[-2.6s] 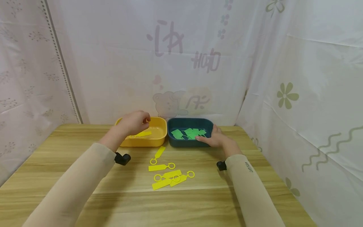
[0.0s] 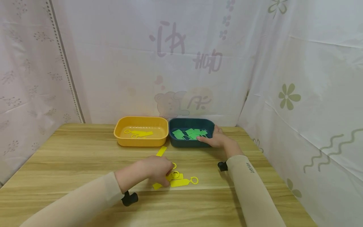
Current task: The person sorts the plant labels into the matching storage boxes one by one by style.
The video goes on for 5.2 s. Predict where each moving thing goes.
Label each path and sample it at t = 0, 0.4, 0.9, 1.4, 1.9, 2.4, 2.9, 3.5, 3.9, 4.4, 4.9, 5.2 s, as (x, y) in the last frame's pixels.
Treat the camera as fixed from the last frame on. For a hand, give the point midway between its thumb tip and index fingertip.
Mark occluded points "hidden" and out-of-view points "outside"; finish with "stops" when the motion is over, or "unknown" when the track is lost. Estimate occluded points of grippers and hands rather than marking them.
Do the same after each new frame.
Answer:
yellow ring-top plant label: (159, 185) (159, 184) (170, 171) (171, 162) (171, 141) (164, 122) (157, 115) (145, 117) (136, 116) (132, 136) stops
left hand: (174, 181) (174, 180) (171, 176) (175, 166) (174, 145) (169, 126) (162, 118) (151, 120) (141, 120) (141, 121) (153, 125) (167, 132)

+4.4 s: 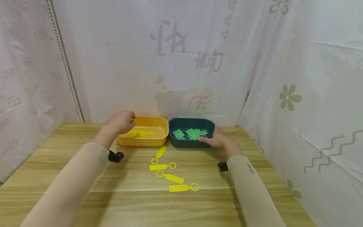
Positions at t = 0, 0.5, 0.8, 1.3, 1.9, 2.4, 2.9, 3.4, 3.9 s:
yellow ring-top plant label: (183, 188) (183, 188) (183, 188) (183, 188) (184, 188) (184, 186) (184, 180) (183, 177) (183, 167)
left hand: (141, 121) (153, 125) (167, 132) (183, 156) (186, 182) (184, 183) (183, 180) (181, 177) (181, 167)

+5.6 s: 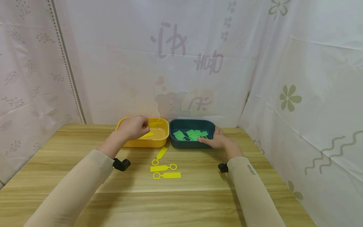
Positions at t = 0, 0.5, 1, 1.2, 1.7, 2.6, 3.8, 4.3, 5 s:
yellow ring-top plant label: (151, 125) (148, 137) (148, 137) hidden hidden hidden hidden hidden hidden
yellow ring-top plant label: (163, 168) (163, 168) (163, 168) (163, 168) (163, 168) (163, 168) (167, 165) (166, 163) (166, 150)
left hand: (153, 130) (150, 128) (151, 131) (153, 133) (166, 141) (172, 164) (170, 168) (170, 164) (170, 153)

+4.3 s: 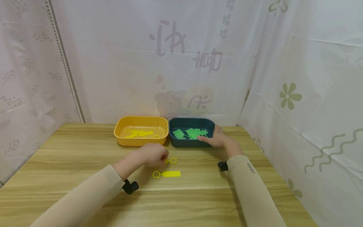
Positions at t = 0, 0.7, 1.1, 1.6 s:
yellow ring-top plant label: (166, 161) (166, 149) (164, 141) (159, 124)
left hand: (169, 163) (169, 151) (169, 143) (164, 126)

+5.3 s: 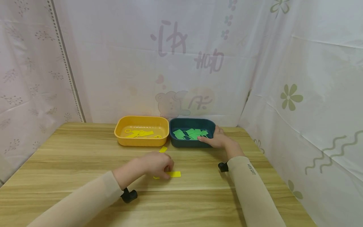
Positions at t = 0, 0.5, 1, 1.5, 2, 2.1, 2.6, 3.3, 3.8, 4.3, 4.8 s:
yellow ring-top plant label: (170, 174) (169, 173) (170, 172) (170, 169) (171, 169) (171, 167) (171, 154) (168, 134) (158, 118) (144, 114) (139, 115)
left hand: (175, 175) (174, 174) (173, 173) (174, 170) (175, 169) (176, 168) (176, 157) (173, 138) (163, 121) (150, 117) (145, 117)

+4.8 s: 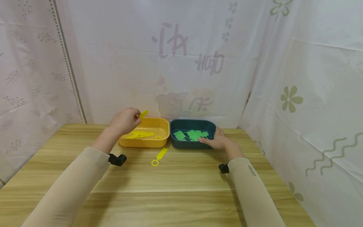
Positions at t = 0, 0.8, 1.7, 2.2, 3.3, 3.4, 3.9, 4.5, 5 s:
yellow ring-top plant label: (140, 116) (143, 137) stops
left hand: (146, 118) (156, 119) (175, 136) (174, 153) (167, 159) (167, 160) (168, 161) (168, 161) (168, 158)

